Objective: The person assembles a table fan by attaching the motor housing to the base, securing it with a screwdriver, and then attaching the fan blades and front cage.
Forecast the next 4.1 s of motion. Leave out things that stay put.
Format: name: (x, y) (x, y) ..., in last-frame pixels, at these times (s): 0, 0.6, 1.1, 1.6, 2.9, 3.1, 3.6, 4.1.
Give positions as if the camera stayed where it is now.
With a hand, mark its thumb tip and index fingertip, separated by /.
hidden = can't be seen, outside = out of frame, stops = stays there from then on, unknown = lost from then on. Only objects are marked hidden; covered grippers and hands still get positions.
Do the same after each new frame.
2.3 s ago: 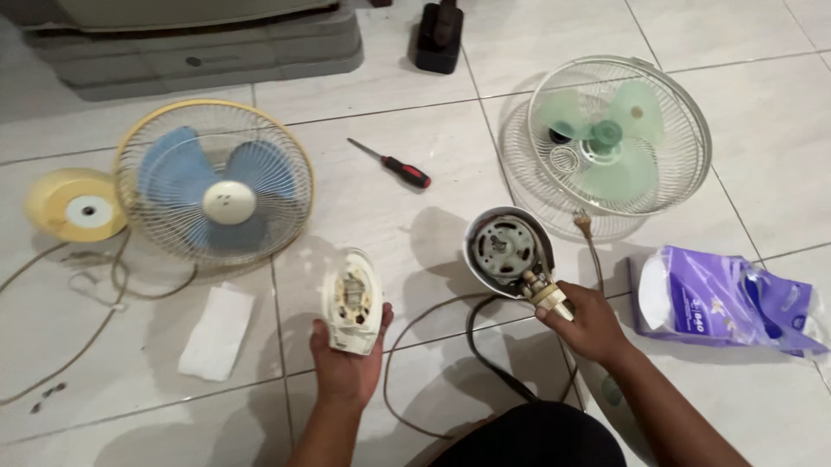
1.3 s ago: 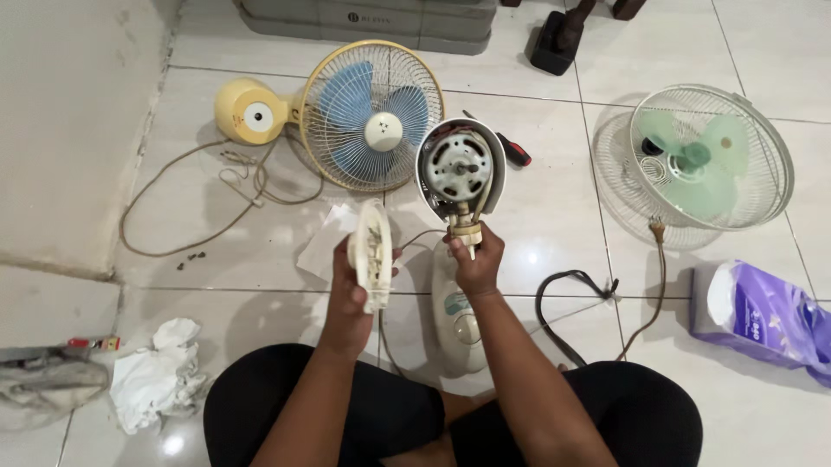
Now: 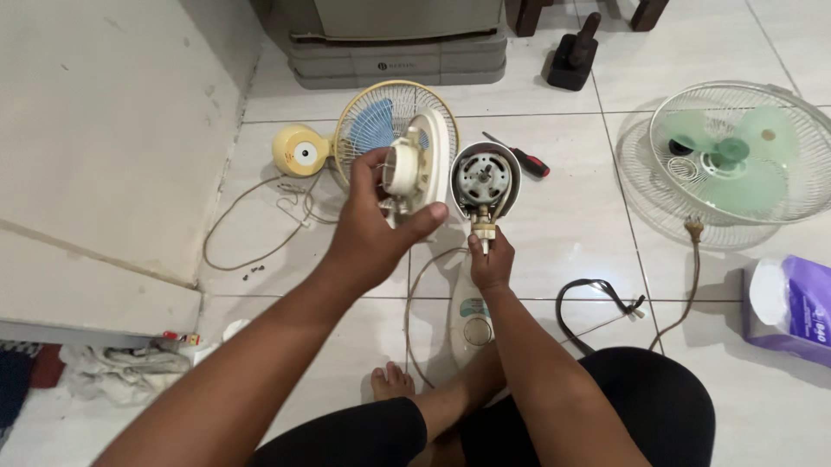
round white plastic motor cover: (418, 169) (472, 176) (495, 182) (486, 193) stops
white fan base with motor: (483, 233) (479, 253) (472, 278) (478, 255) stops
left hand: (439, 211)/(395, 156) (494, 223)/(462, 149) (526, 228)/(472, 153) (481, 225)/(447, 168) (454, 193)/(449, 178) (454, 192)/(449, 179) (451, 191)/(445, 177) (455, 181)/(456, 167)
right hand: (473, 230)/(479, 225) (462, 263)/(479, 235) (529, 198)/(538, 175) (518, 201)/(525, 177) (518, 196)/(520, 174) (515, 198)/(519, 171) (515, 191)/(519, 170) (513, 194)/(511, 174)

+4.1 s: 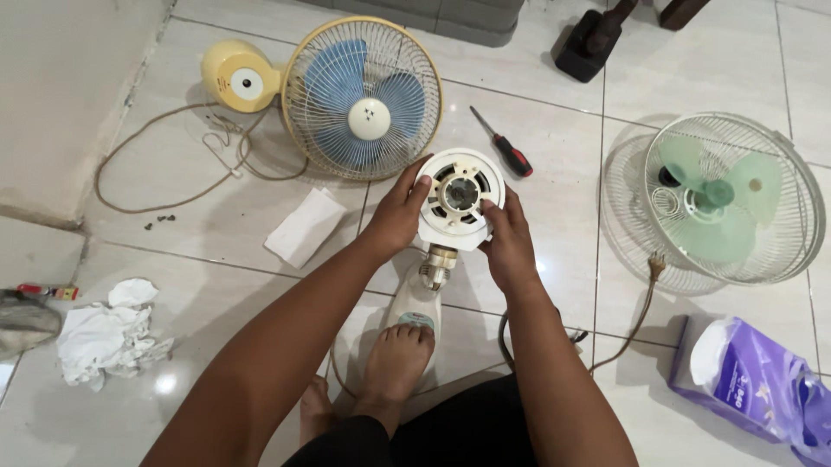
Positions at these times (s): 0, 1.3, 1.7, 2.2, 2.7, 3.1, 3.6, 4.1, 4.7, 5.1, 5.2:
white fan base with motor: (438, 266) (434, 254) (434, 254) (434, 254) (434, 254) (459, 257) (449, 266) (445, 283) (463, 296) (454, 283) (454, 283)
small metal screw: hidden hidden hidden hidden hidden hidden (315, 236) (380, 148) (352, 155) (432, 190) (435, 185)
left hand: (428, 176)/(431, 158) (324, 206)/(330, 202) (145, 264)/(142, 265) (151, 227)/(155, 228) (159, 222)/(164, 218) (253, 236)/(259, 230) (307, 248)/(315, 236) (373, 156)/(378, 147) (346, 154)/(351, 148) (424, 188)/(427, 188) (429, 187)/(430, 187)
right hand: (489, 202)/(489, 178) (498, 248)/(471, 239) (474, 249)/(455, 242) (506, 236)/(504, 238) (511, 278)/(515, 258) (435, 283)/(452, 262) (431, 283)/(445, 261) (424, 310)/(435, 285) (462, 340)/(454, 305) (518, 151)/(533, 124) (516, 155)/(529, 125)

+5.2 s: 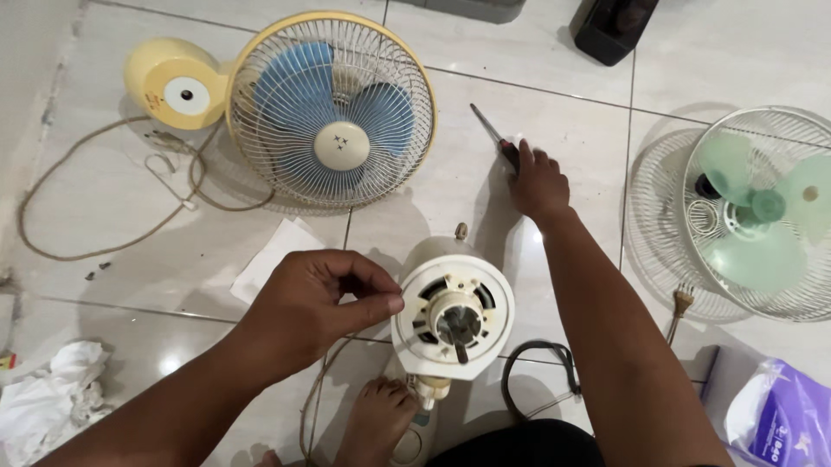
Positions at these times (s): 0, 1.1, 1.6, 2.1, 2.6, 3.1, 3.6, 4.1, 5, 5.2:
round white plastic motor cover: (453, 318) (453, 318) (453, 318) (453, 318) (462, 317) (462, 308) stops
red and black screwdriver: (504, 145) (568, 454) (568, 457) (574, 458) outside (605, 451) (569, 440) (553, 442) (520, 447) (516, 435)
small metal screw: (401, 298) (482, 339) (481, 343) (479, 331) (486, 340) (474, 342) (460, 344) (454, 348) (443, 362) (444, 356)
left hand: (391, 305)/(394, 298) (460, 333)/(484, 325) (468, 333)/(486, 324) (468, 329)/(482, 313) (466, 347)/(449, 269) (447, 375)/(451, 259) (443, 356)/(441, 260) stops
right hand: (510, 177)/(526, 140) outside/(596, 448) outside/(599, 453) outside outside (617, 464)/(698, 454) (586, 456)/(655, 450) (573, 450)/(644, 440) (545, 444)/(615, 432) (539, 442)/(591, 413)

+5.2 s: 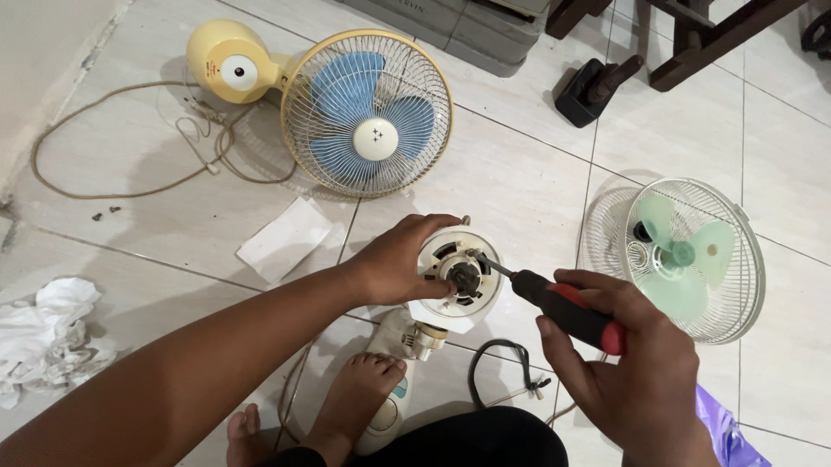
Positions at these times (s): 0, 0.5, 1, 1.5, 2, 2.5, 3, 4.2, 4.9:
red and black screwdriver: (536, 289) (527, 287) (518, 287) (504, 291) (495, 285) (487, 276) (493, 275) (520, 276) (497, 275)
right hand: (542, 316)/(580, 289) (513, 318)/(579, 277) (529, 330)/(539, 270) (516, 336)/(508, 264) (511, 344)/(492, 282) (501, 329)/(489, 269) (490, 328)/(480, 266) (499, 323)/(486, 271) (511, 319)/(489, 270)

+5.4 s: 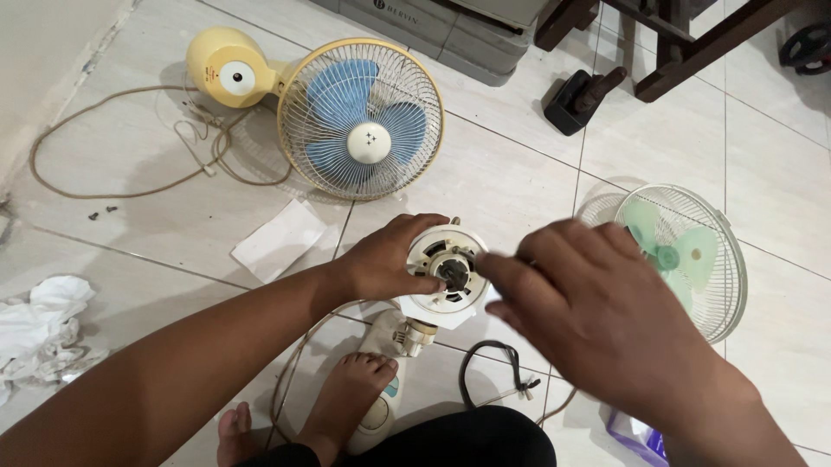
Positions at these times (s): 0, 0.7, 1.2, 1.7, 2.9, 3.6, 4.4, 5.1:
red and black screwdriver: (491, 265) (487, 268) (522, 270) (525, 265) (494, 262) (519, 266) (497, 275) (487, 270)
right hand: (499, 313)/(487, 260) (497, 317)/(480, 270) (493, 320)/(478, 261) (501, 314)/(485, 267) (506, 310)/(486, 260) (492, 315)/(485, 270) (486, 328)/(478, 286) (496, 322)/(488, 277)

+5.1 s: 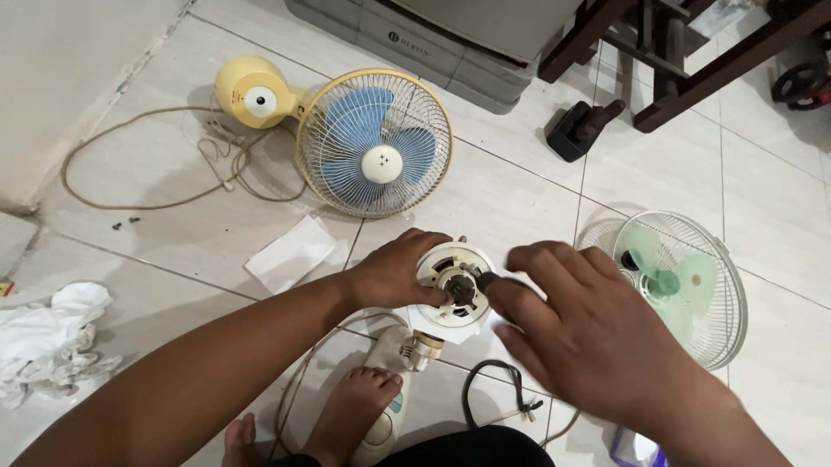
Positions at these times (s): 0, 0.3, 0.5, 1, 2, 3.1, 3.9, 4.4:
round white plastic motor cover: (454, 288) (452, 287) (454, 287) (457, 286) (456, 283) (463, 270) stops
red and black screwdriver: (493, 283) (507, 284) (504, 283) (497, 292) (489, 302) (598, 294) (357, 334) (313, 284)
left hand: (445, 307)/(448, 240) (444, 306)/(449, 239) (444, 306)/(449, 239) (446, 307)/(449, 239) (444, 307)/(447, 237) (278, 180)/(281, 169) (106, 255)/(123, 227) (128, 199)/(140, 191)
right hand: (502, 333)/(494, 289) (495, 328)/(483, 288) (508, 336)/(497, 294) (495, 331)/(504, 291) (481, 335)/(502, 298) (679, 326)/(701, 313) (377, 371)/(414, 349) (330, 309)/(363, 295)

